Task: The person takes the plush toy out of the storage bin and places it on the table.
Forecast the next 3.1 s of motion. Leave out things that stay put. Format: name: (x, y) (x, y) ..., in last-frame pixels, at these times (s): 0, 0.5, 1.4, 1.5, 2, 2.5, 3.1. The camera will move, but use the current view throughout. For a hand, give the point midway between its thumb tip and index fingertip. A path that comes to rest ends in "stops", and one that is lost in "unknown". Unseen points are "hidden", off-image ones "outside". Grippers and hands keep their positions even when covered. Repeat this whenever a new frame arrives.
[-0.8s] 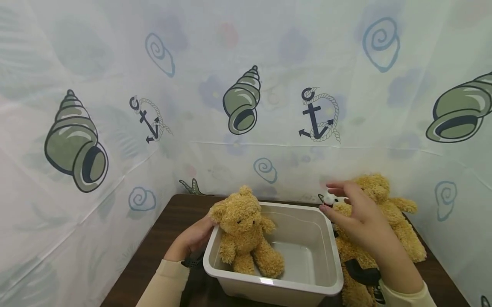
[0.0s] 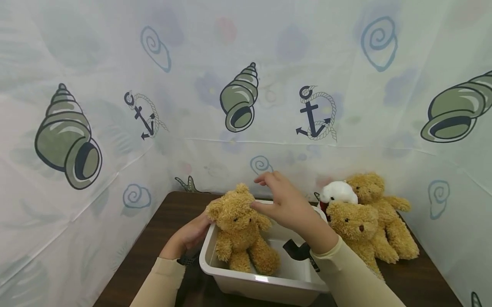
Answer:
golden brown teddy bear: (241, 231) (240, 232) (239, 235) (239, 235) (241, 230) (245, 222) (253, 215)
right hand: (245, 193) (227, 205) (229, 217) (229, 217) (235, 209) (239, 201) (252, 195)

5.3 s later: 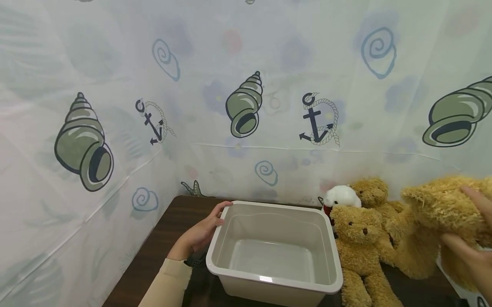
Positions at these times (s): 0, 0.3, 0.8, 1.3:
golden brown teddy bear: (440, 226) (433, 248) (428, 261) hidden
right hand: (450, 206) (439, 216) (418, 229) unknown

